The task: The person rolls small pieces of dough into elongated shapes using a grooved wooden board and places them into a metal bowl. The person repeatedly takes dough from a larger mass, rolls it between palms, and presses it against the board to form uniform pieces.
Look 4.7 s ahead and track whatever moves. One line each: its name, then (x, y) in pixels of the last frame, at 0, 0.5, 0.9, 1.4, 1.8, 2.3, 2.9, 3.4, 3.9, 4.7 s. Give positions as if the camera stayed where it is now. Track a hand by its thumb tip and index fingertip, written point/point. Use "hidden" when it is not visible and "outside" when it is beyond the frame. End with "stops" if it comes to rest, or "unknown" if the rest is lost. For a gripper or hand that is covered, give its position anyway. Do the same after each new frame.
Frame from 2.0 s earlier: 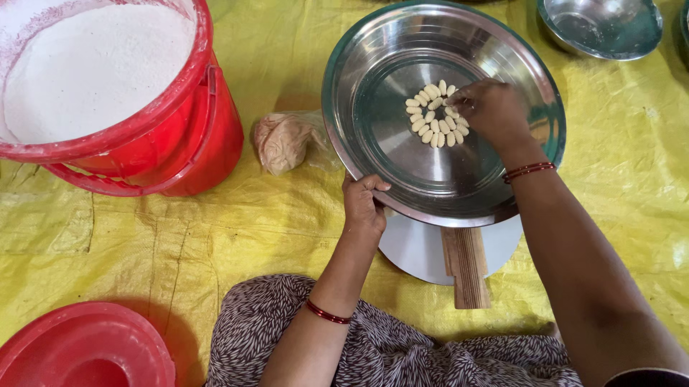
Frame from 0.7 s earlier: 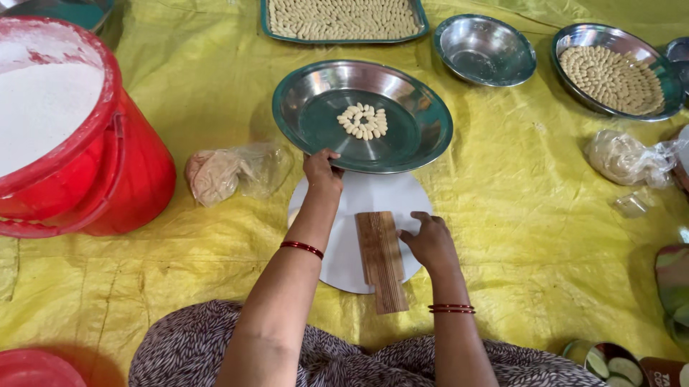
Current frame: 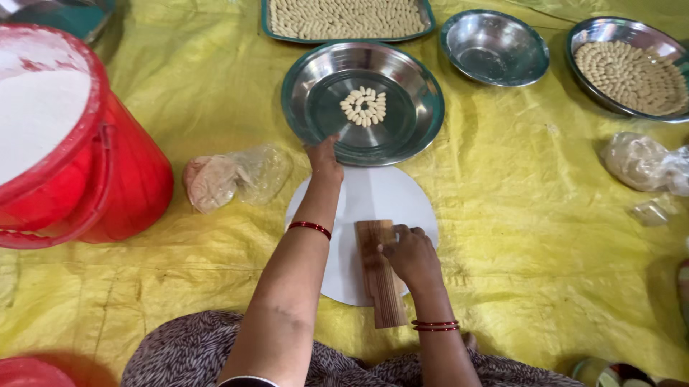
grooved wooden board: (381, 271) (383, 258) (384, 249) (400, 249) (385, 251) (385, 251) (385, 251) (385, 251) (385, 251) (404, 251)
large elongated lump of dough: (298, 225) (301, 225) (315, 225) (337, 226) (333, 237) (325, 241) (305, 241) (317, 244) (330, 248) (313, 257)
left hand: (339, 124)/(313, 111) (336, 247)/(329, 205) (338, 227)/(333, 220) (334, 204)/(350, 210) (347, 237)/(291, 177) (290, 240)/(293, 175) (278, 183)/(321, 183) (367, 238)/(372, 201) (360, 233)/(353, 192) (339, 199)/(339, 176)
right hand: (379, 248)/(398, 229) (371, 255)/(385, 214) (373, 234)/(380, 207) (374, 211)/(363, 189) (363, 240)/(352, 210) (338, 266)/(316, 207) (320, 271)/(323, 218) (392, 216)/(375, 187) (380, 216)/(371, 183) (382, 268)/(417, 218)

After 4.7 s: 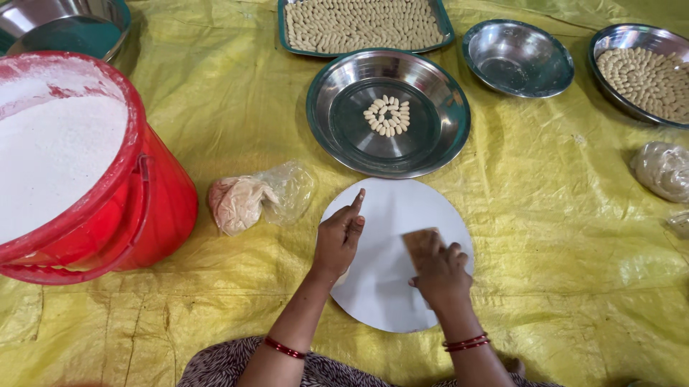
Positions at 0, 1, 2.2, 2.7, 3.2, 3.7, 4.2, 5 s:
grooved wooden board: (433, 269) (413, 255) (413, 255) (408, 254) stops
small dough piece: hidden hidden hidden hidden hidden hidden (382, 253) (444, 229)
left hand: (364, 216)/(363, 192) (385, 240)/(384, 250) (379, 231)/(382, 246) (376, 228)/(386, 234) (380, 245)/(366, 205) (378, 242)/(378, 252) (363, 248)/(371, 249) (376, 237)/(364, 201)
right hand: (407, 284)/(441, 232) (386, 244)/(385, 234) (443, 225)/(451, 227) (392, 267)/(420, 228) (381, 256)/(376, 236) (386, 251)/(376, 239) (383, 257)/(383, 255) (427, 225)/(431, 214)

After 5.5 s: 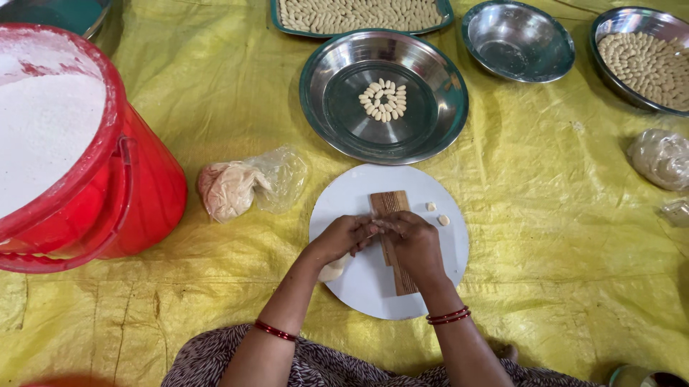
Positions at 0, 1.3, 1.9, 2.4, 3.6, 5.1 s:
large elongated lump of dough: (333, 269) (333, 262) (349, 242) (328, 267) (334, 261) (348, 267)
small dough piece: hidden hidden hidden (366, 227) (442, 209) (427, 213)
left hand: (375, 226)/(380, 223) (360, 212)/(366, 201) (378, 233)/(373, 239) (371, 230)/(369, 243) (374, 221)/(374, 231) (385, 232)/(373, 245)
right hand: (386, 231)/(380, 218) (426, 209)/(435, 210) (384, 230)/(382, 218) (379, 238)/(374, 223) (444, 205)/(452, 207) (398, 230)/(396, 235)

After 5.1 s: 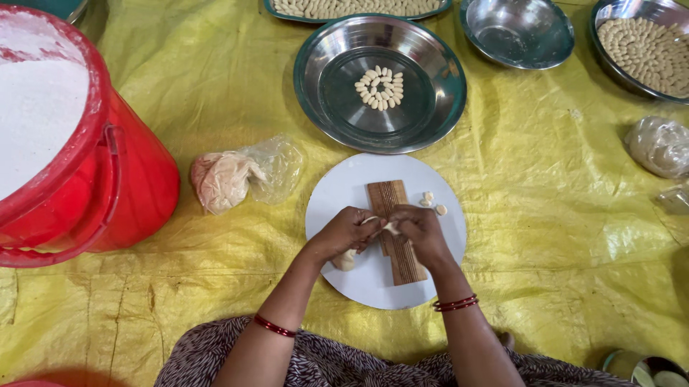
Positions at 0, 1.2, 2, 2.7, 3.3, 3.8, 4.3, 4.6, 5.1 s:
large elongated lump of dough: (346, 258) (336, 257) (329, 261) (337, 248) (341, 253) (339, 254) (332, 259) (348, 259) (337, 244)
small dough piece: (392, 227) hidden (419, 210) stops
left hand: (382, 222)/(370, 236) (378, 220)/(376, 239) (373, 226)/(363, 243) (372, 206)/(368, 225) (379, 222)/(354, 172) (381, 220)/(374, 237) (377, 227)/(370, 244) (390, 226)/(380, 243) (368, 201)/(368, 218)
right hand: (395, 220)/(393, 225) (382, 222)/(377, 212) (380, 235)/(378, 228) (439, 207)/(447, 211) (372, 239)/(367, 211) (391, 217)/(384, 206) (382, 234)/(381, 226) (439, 220)/(424, 225) (449, 202)/(455, 215)

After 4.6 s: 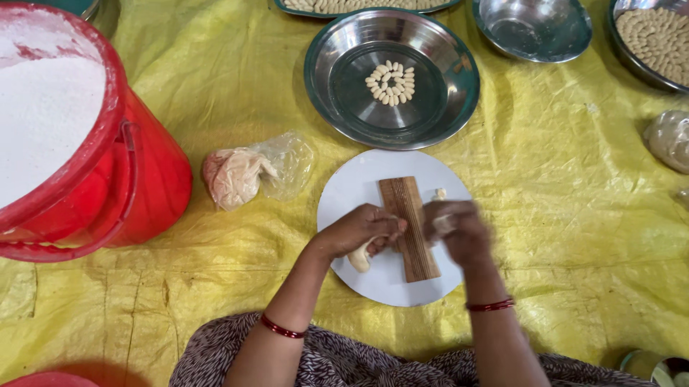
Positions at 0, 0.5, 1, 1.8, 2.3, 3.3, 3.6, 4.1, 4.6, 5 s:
large elongated lump of dough: (358, 256) (347, 241) (353, 251) (345, 255) (343, 254) (350, 256) (351, 255) (342, 256) (336, 240) (330, 225)
small dough piece: hidden hidden hidden hidden hidden hidden hidden hidden (459, 199) (412, 197)
left hand: (401, 223)/(391, 239) (378, 197)/(378, 215) (390, 218)/(383, 183) (386, 218)/(380, 234) (387, 226)/(379, 237) (387, 224)/(390, 203) (393, 220)/(387, 235) (388, 226)/(376, 243) (373, 215)/(366, 229) (367, 185)/(369, 162)
right hand: (451, 216)/(435, 222) (461, 199)/(466, 212) (389, 235)/(382, 208) (389, 230)/(381, 212) (391, 235)/(388, 236) (385, 239)/(378, 218) (396, 221)/(392, 212) (389, 232)/(387, 220) (467, 193)/(453, 204) (420, 202)/(417, 197)

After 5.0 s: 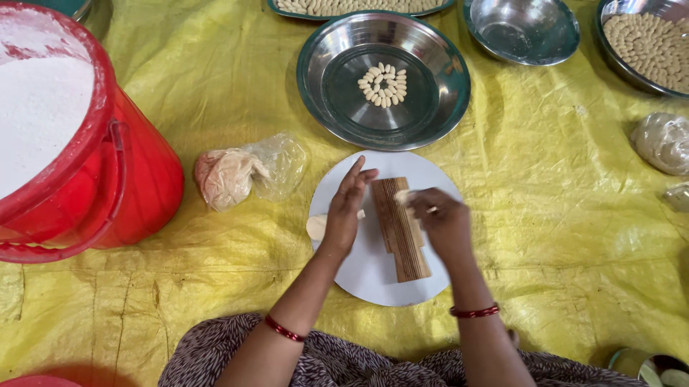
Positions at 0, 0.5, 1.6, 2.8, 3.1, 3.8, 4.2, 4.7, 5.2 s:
grooved wooden board: (401, 228) (401, 228) (401, 228) (401, 228) (399, 226) (389, 235) (390, 236) (391, 241) (396, 247)
small dough piece: (405, 198) hidden hidden (394, 210) (440, 205) (388, 221) (388, 204) (393, 203) (398, 212)
left hand: (360, 186)/(362, 163) (360, 206)/(381, 181) (346, 206)/(406, 206) (357, 185)/(369, 173) (396, 257)/(387, 199) (381, 258)/(375, 227) (384, 262)/(378, 202) (379, 268)/(375, 222) (384, 255)/(386, 218)
right hand: (413, 203)/(409, 198) (335, 253)/(347, 192) (327, 265)/(335, 199) (398, 213)/(399, 204) (423, 204)/(428, 200) (386, 225)/(396, 201) (386, 201)/(400, 177) (393, 198)/(394, 190) (393, 220)/(388, 208)

